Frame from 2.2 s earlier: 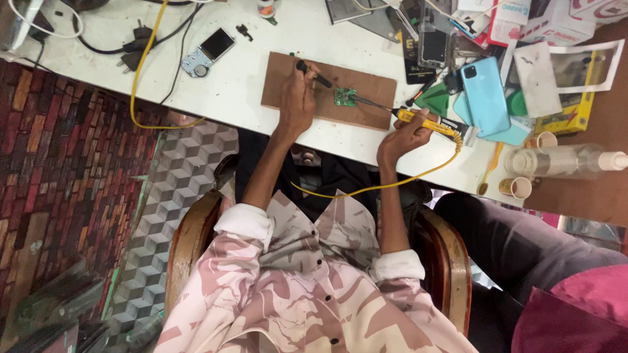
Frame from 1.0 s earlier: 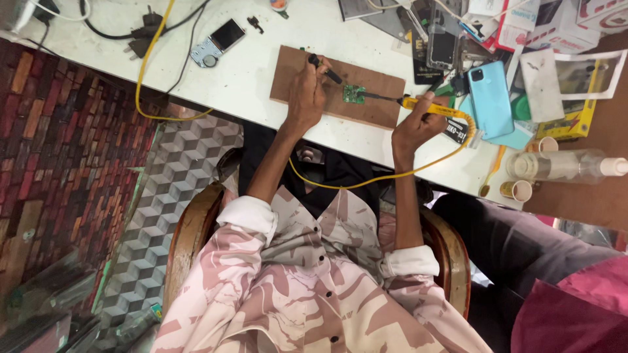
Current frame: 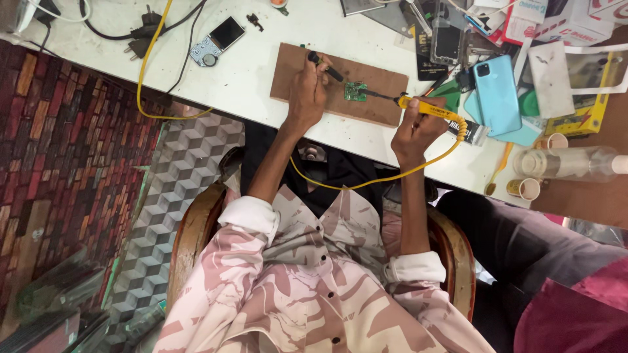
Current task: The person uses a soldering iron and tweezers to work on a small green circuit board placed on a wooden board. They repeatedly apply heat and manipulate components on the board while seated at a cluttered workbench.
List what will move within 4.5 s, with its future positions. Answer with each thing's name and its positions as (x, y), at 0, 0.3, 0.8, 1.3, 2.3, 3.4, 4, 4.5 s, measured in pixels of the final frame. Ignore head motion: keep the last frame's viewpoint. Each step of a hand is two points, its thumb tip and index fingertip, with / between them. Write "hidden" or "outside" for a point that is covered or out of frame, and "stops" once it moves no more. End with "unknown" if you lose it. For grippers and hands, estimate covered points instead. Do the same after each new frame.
yellow soldering iron: (412, 104) (415, 109) (445, 107) (430, 61) (409, 50) (419, 46) (420, 50) (409, 50)
black tweezers: (328, 69) (326, 69) (325, 67) (325, 67) (313, 58) outside outside (277, 32)
left hand: (320, 64)/(325, 59) (320, 65)/(324, 60) (319, 62)/(327, 62) (317, 62)/(327, 67) (302, 41)/(312, 53) outside outside (276, 17)/(274, 12)
right hand: (416, 98)/(413, 104) (422, 102)/(418, 109) (462, 108)/(446, 115) (438, 66)/(424, 62) (417, 46)/(407, 44) (432, 52)/(421, 43) (437, 55)/(425, 47) (426, 53)/(414, 47)

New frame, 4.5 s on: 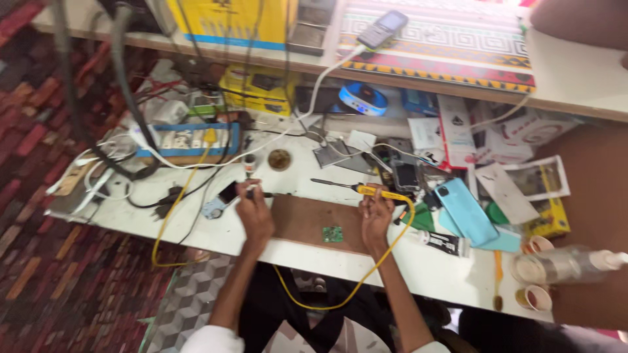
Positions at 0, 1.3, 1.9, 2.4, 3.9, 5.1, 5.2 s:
yellow soldering iron: (367, 190) (317, 192) (315, 177) (336, 164) (400, 226) (395, 222) (394, 221)
black tweezers: (260, 193) (267, 227) (268, 214) (265, 202) (290, 213) (303, 213) (304, 213)
left hand: (258, 184)/(257, 181) (260, 222)/(265, 236) (257, 209)/(262, 219) (251, 196)/(262, 203) (276, 205)/(290, 211) (295, 206)/(303, 211) (297, 208)/(304, 212)
right hand: (380, 191)/(371, 188) (322, 196)/(317, 190) (314, 181)/(310, 188) (343, 164)/(336, 157) (420, 225)/(403, 221) (413, 220)/(398, 222) (412, 218)/(398, 221)

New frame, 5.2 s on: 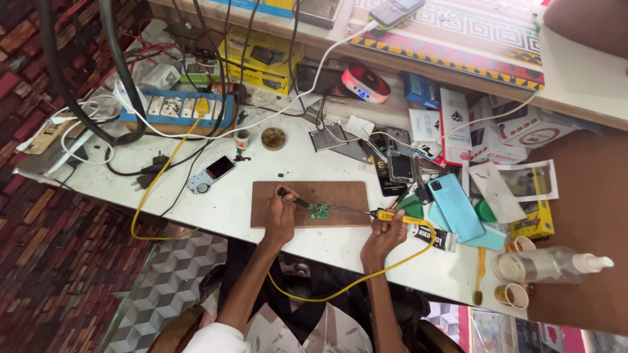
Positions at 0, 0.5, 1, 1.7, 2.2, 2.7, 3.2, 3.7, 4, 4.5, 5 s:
yellow soldering iron: (386, 215) (380, 215) (379, 214) (377, 217) (362, 218) (357, 214) (358, 217) (356, 220) (355, 223) (347, 234) (347, 239)
right hand: (404, 213)/(389, 215) (397, 211)/(384, 213) (396, 211)/(384, 213) (392, 211)/(383, 214) (369, 212)/(366, 214) (358, 207)/(359, 215) (361, 210)/(363, 213) (357, 215)/(359, 220) (357, 221)/(358, 220) (346, 236)/(349, 231) (348, 244)/(349, 238)

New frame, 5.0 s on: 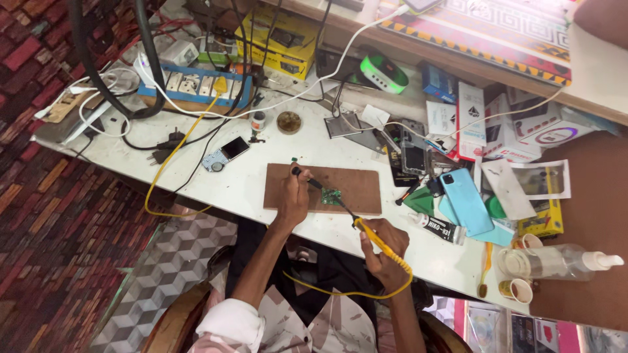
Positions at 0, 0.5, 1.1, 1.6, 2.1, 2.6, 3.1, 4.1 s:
yellow soldering iron: (363, 227) (362, 229) (372, 202) (371, 204) (377, 216) (365, 219) (382, 224) (380, 165)
right hand: (364, 232)/(366, 225) (361, 232)/(361, 224) (361, 189)/(371, 208) (375, 195)/(373, 208) (378, 213)/(378, 216) (364, 218)/(371, 212) (381, 229)/(386, 220) (390, 169)/(383, 164)

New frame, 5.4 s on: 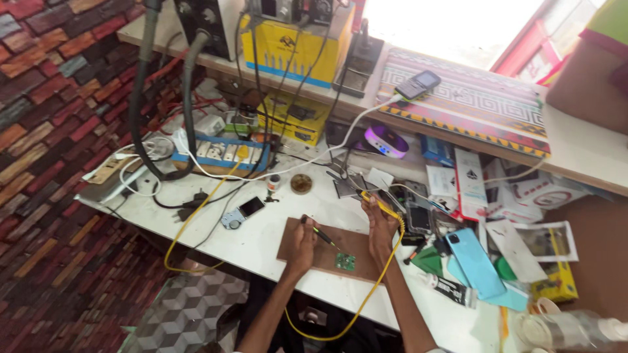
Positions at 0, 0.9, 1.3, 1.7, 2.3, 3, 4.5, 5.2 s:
yellow soldering iron: (371, 199) (339, 197) (340, 196) (389, 205) (404, 242) (408, 247) (413, 247) (420, 249)
black tweezers: (320, 232) (321, 232) (323, 231) (321, 235) (325, 233) (329, 234) (337, 236) (330, 225)
small green circuit board: (345, 262) (345, 262) (345, 262) (345, 262) (345, 262) (345, 262) (355, 249) (355, 239)
left hand: (309, 220)/(318, 228) (310, 219)/(320, 230) (311, 219)/(322, 229) (307, 221)/(317, 230) (315, 213)/(321, 225) (321, 215)/(329, 229) (331, 225)/(335, 234) (322, 217)/(330, 222)
right hand: (373, 202)/(373, 195) (337, 201)/(339, 192) (339, 200)/(340, 191) (401, 208)/(390, 203) (417, 247)/(406, 238) (419, 248)/(411, 238) (428, 253)/(416, 242) (435, 252)/(424, 247)

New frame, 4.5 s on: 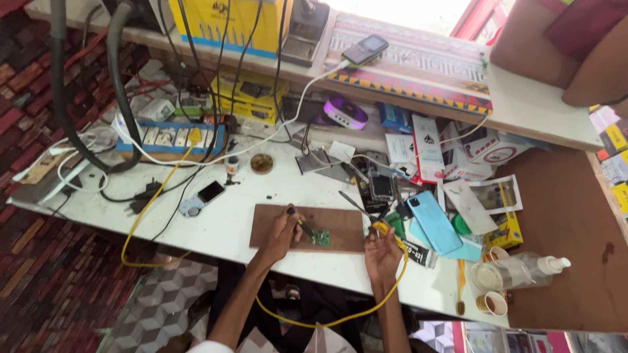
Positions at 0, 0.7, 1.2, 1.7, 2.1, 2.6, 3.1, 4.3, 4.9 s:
black tweezers: (303, 225) (295, 214) (295, 213) (301, 209) (297, 211) (293, 210) (291, 210) (298, 217) (297, 218)
left hand: (296, 213)/(301, 222) (286, 207)/(295, 210) (285, 203)/(293, 208) (291, 199)/(302, 207) (290, 201)/(296, 209) (289, 199)/(292, 209) (286, 201)/(292, 211) (291, 206)/(296, 216) (292, 207)/(296, 215)
right hand: (395, 231)/(383, 222) (401, 230)/(390, 227) (401, 231)/(393, 224) (398, 241)/(391, 232) (400, 238)/(389, 230) (399, 236)/(388, 229) (409, 236)/(389, 234) (397, 229)/(382, 240) (397, 230)/(382, 240)

